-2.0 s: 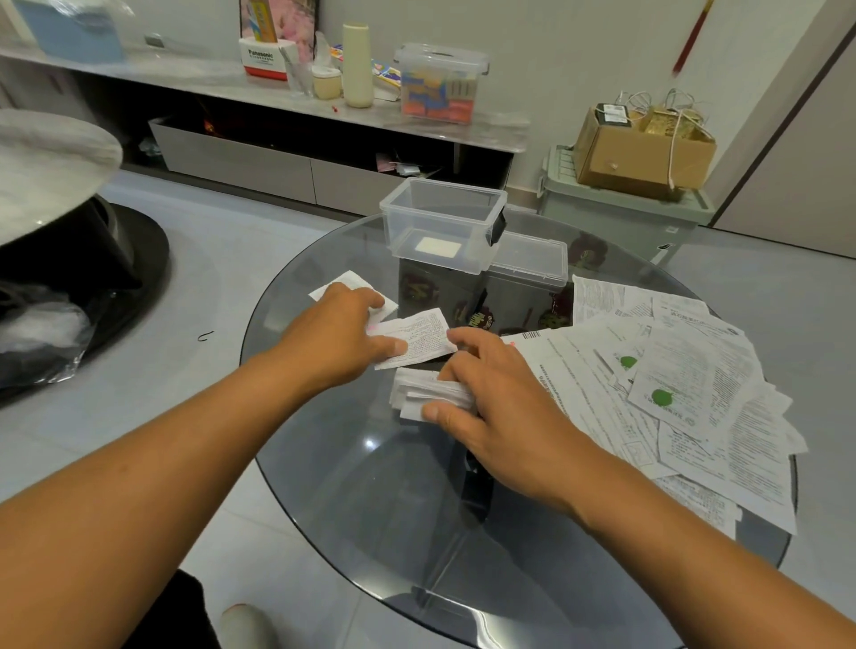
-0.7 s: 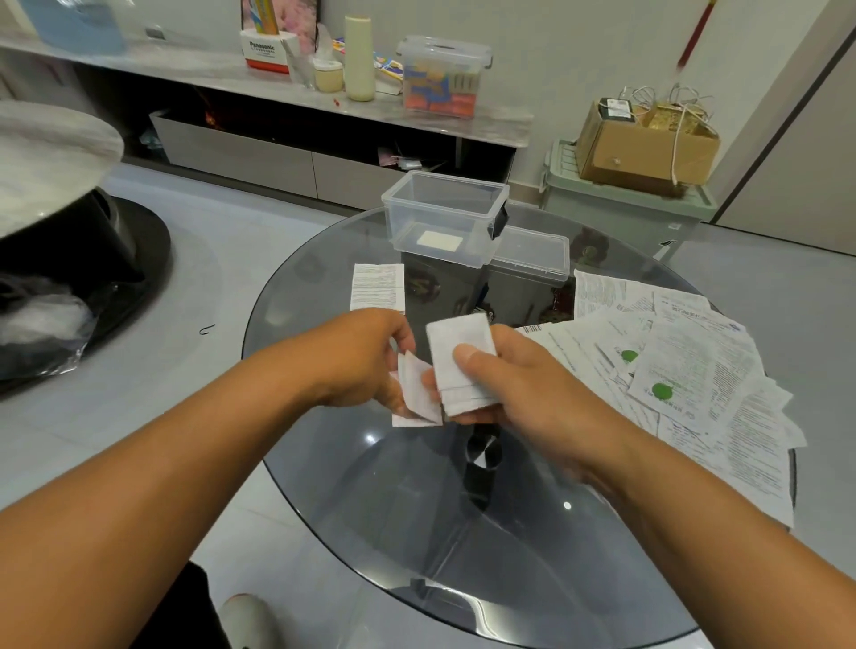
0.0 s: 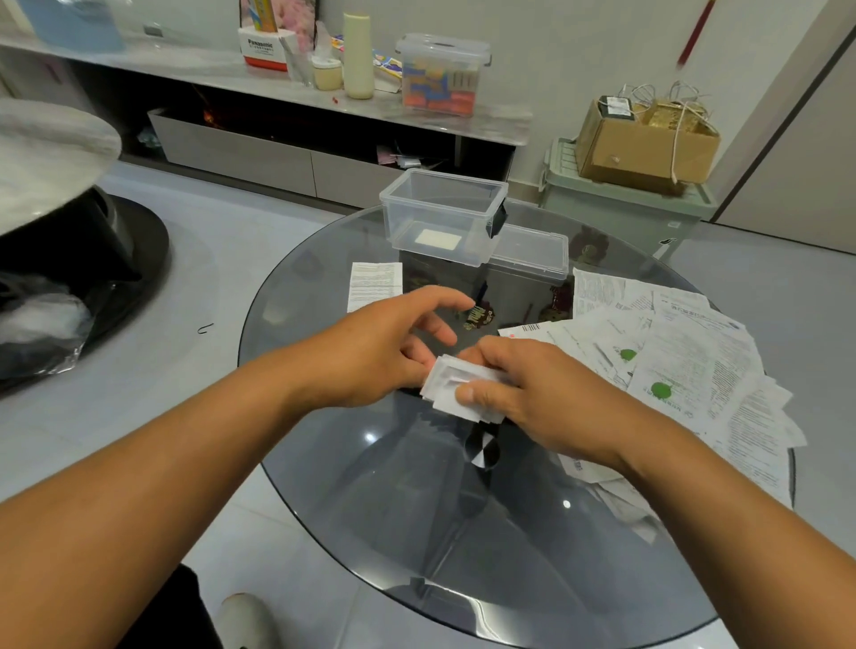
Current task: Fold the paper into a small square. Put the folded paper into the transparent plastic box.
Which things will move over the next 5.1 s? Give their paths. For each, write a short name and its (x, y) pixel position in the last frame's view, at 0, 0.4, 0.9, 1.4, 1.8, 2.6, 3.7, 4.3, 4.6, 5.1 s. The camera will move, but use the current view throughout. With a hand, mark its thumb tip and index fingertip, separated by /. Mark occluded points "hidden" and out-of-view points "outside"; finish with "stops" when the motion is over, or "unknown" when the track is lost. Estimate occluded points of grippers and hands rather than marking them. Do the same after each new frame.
stack of folded papers: (461, 388) (483, 361) (505, 328) (473, 352) (465, 367) (492, 338) (474, 327) (517, 214) (391, 236) (362, 281)
folded paper with red mark: (437, 379) (459, 399) (461, 317) hidden hidden hidden hidden hidden hidden hidden
folded printed paper: (374, 285) (374, 285) (374, 285) (380, 283) (395, 293) (418, 335) hidden hidden hidden hidden
transparent plastic box: (444, 215) (444, 215) (444, 215) (444, 215) (444, 215) (444, 215) (443, 210) (435, 228) (398, 259) (379, 271)
left hand: (436, 371)/(472, 305) (468, 389)/(468, 380) (461, 339)/(448, 330) (390, 292)/(377, 262) (385, 295)/(352, 251) (407, 347)/(423, 342) (425, 255)/(430, 227) (400, 229)/(403, 223) (369, 277)/(348, 234) (357, 287)/(338, 239)
right hand: (459, 387)/(468, 387) (479, 357)/(477, 364) (502, 318)/(487, 325) (484, 353)/(472, 314) (468, 370)/(460, 362) (483, 327)/(490, 320) (485, 337)/(473, 292) (514, 207)/(514, 197) (400, 232)/(395, 227) (357, 262)/(360, 277)

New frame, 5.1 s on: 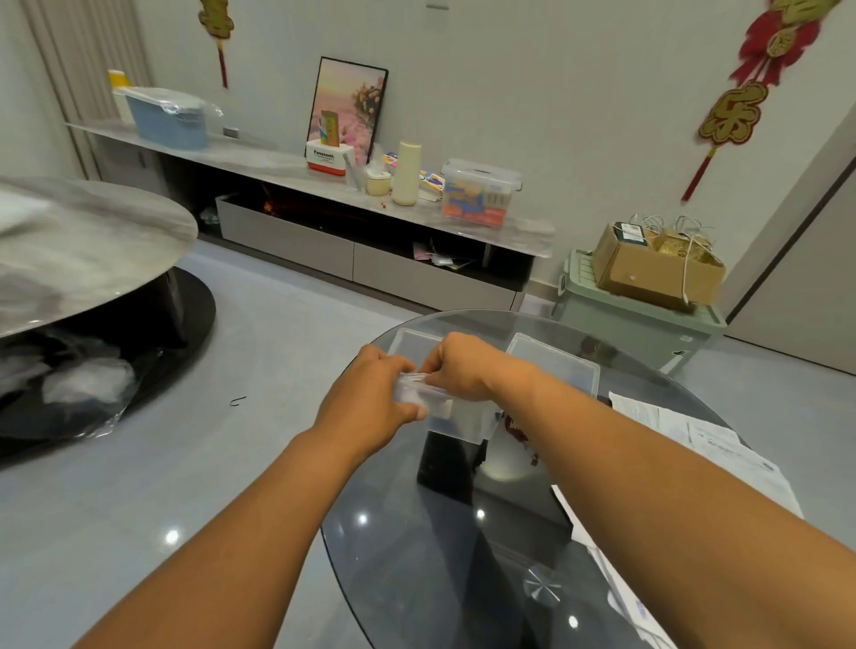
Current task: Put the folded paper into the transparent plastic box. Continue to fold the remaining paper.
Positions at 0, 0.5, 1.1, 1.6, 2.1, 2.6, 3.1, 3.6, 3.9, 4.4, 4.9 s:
stack of folded papers: (420, 391) (427, 387) (407, 366) stops
transparent plastic box: (441, 388) (442, 379) (429, 356) (421, 352) stops
small leaflet with green logo: hidden hidden hidden hidden (630, 483) (593, 490) (593, 485) (586, 495) (579, 500) stops
pile of printed leaflets: (682, 468) (682, 468) (682, 468) (682, 468) (721, 536) (698, 535) stops
left hand: (425, 404)/(409, 357) (428, 396)/(409, 352) (413, 377)/(390, 326) (504, 401)/(503, 328) (555, 475)/(574, 431) (533, 489)/(554, 440) (554, 493)/(555, 496) (564, 500)/(564, 474) (592, 545)/(570, 481) (569, 524)/(568, 479) (568, 511)/(574, 465)
right hand: (424, 379)/(423, 391) (427, 347)/(426, 369) (536, 336)/(526, 361) (597, 454)/(608, 437) (601, 515)/(601, 528) (609, 511)/(605, 454) (593, 498)/(594, 487) (599, 494)/(617, 444) (609, 480)/(616, 444) (603, 509)/(576, 459) (569, 505)/(589, 532)

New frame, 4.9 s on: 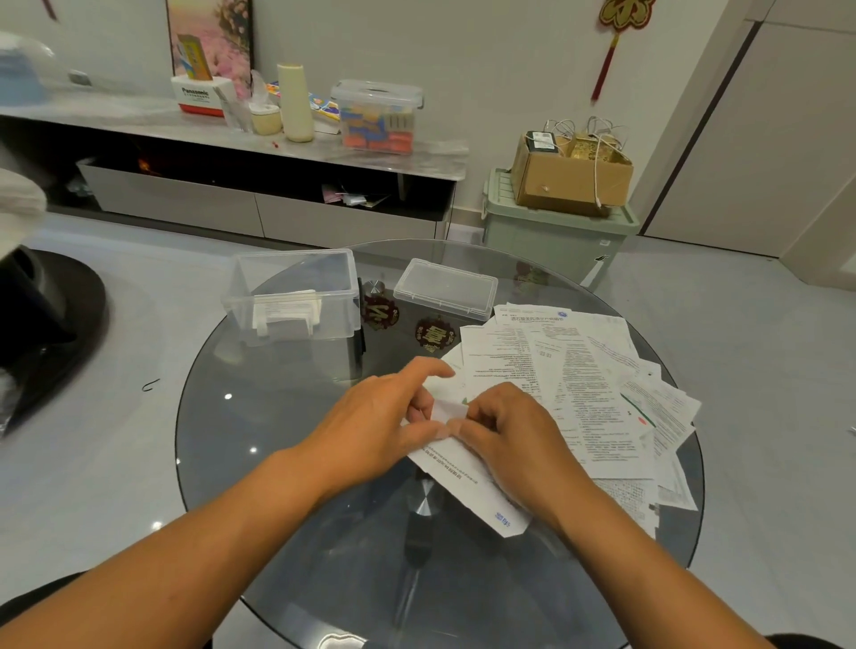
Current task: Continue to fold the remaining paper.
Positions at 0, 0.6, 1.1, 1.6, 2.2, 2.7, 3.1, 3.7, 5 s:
small leaflet with green logo: (448, 409) (443, 410) hidden hidden (335, 353) stops
white printed leaflet: (498, 355) (498, 355) (498, 355) (504, 361) (510, 365) (503, 363) (483, 442) (472, 403) (459, 418)
left hand: (448, 423)/(451, 378) (438, 417)/(452, 384) (420, 391)/(416, 393) (325, 361)/(341, 346) (458, 439)/(471, 400) (464, 433)/(476, 400) (447, 431)/(452, 425) (451, 412)/(448, 362) (448, 416)/(436, 422)
right hand: (450, 418)/(472, 439) (442, 414)/(462, 425) (475, 417)/(487, 369) (490, 442)/(496, 382) (518, 421)/(525, 419) (532, 409)/(542, 410) (479, 470)/(477, 436) (483, 410)/(507, 375) (481, 435)/(458, 395)

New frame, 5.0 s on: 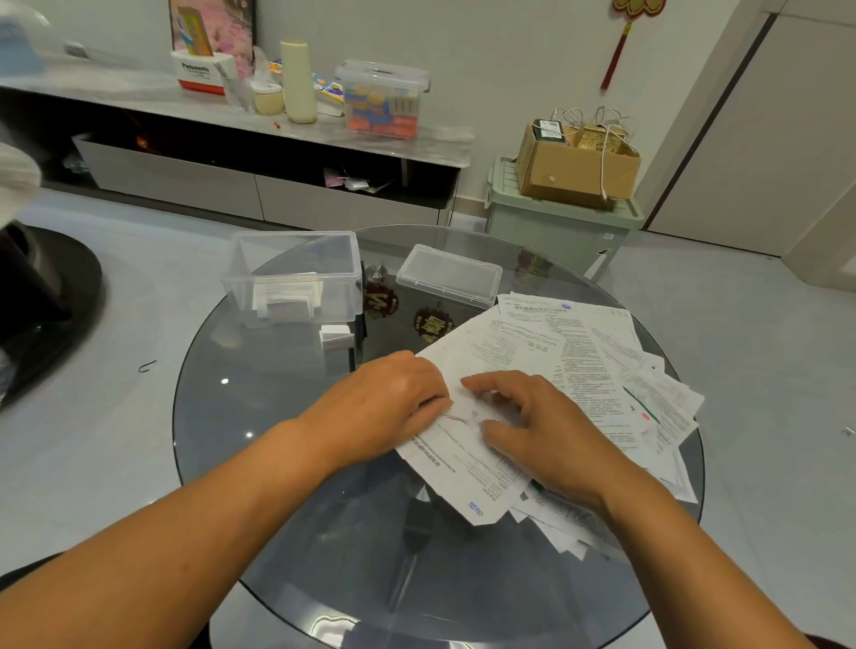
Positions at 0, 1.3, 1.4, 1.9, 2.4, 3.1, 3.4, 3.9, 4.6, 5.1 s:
white printed leaflet: (463, 404) (462, 387) (463, 391) (423, 377) (319, 341) (309, 359) stops
small leaflet with green logo: (477, 379) (477, 379) (477, 379) (477, 379) (477, 379) (474, 405) (461, 392) (468, 396) (455, 393) (462, 391)
left hand: (450, 402)/(438, 408) (451, 406)/(466, 370) (450, 412)/(463, 376) (437, 375)/(421, 372) (330, 362)/(310, 310) (435, 412)/(454, 359) (471, 429)/(469, 346) (456, 403)/(455, 343) (446, 412)/(468, 353) (454, 365)/(448, 397)
right hand: (484, 422)/(461, 382) (451, 411)/(475, 353) (461, 418)/(476, 361) (463, 426)/(474, 383) (455, 445)/(451, 387) (497, 417)/(488, 351) (475, 397)/(472, 396) (458, 417)/(493, 341) (482, 408)/(466, 352) (462, 387)/(471, 408)

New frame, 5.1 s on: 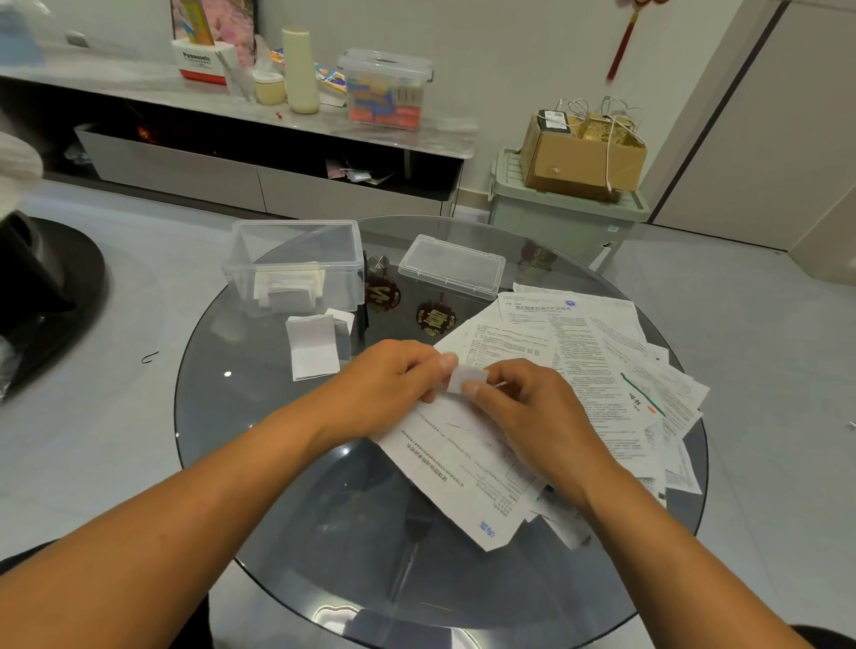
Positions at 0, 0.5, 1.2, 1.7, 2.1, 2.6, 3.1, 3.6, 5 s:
small leaflet with green logo: (464, 379) (462, 372) (289, 356) (296, 370) (303, 384) hidden hidden hidden hidden
leaflet with barcode: hidden hidden (488, 387) (484, 394) (441, 454) (444, 430) (444, 428) (436, 430) (451, 431)
left hand: (457, 355)/(450, 387) (455, 382)/(443, 360) (302, 364)/(300, 358) (326, 368)/(329, 367) (441, 491)/(451, 372) (421, 447)/(437, 374) (414, 448)/(442, 408) (437, 448)/(445, 396) (452, 425)/(457, 405)
right hand: (465, 377)/(473, 398) (449, 391)/(474, 379) (448, 447)/(463, 374) (492, 411)/(505, 440) (458, 471)/(455, 430) (465, 445)/(476, 362) (466, 464)/(442, 410) (463, 418)/(465, 430) (448, 422)/(451, 378)

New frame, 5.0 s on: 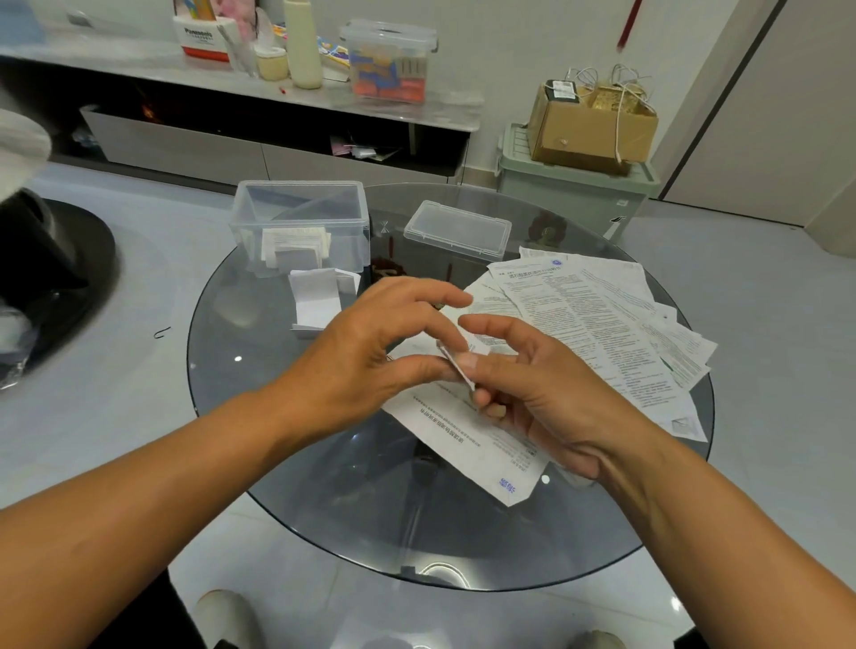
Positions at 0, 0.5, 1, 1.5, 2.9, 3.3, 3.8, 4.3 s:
leaflet with barcode: (456, 365) (451, 350) (286, 335) (303, 314) (295, 326) stops
long leaflet with blue logo: (591, 343) (591, 343) (591, 343) (591, 343) (476, 396) (452, 420) (463, 376) (436, 367)
left hand: (457, 365)/(462, 347) (451, 358)/(447, 321) (283, 323)/(273, 320) (305, 280)/(294, 271) (452, 420)/(460, 397) (437, 431)/(453, 397) (428, 397)/(446, 362) (415, 387)/(396, 353)
right hand: (454, 362)/(456, 326) (472, 332)/(473, 358) (400, 448)/(415, 385) (472, 360)/(480, 333) (546, 436)/(516, 369) (501, 457)/(471, 391) (479, 407)/(482, 351) (470, 373)/(495, 367)

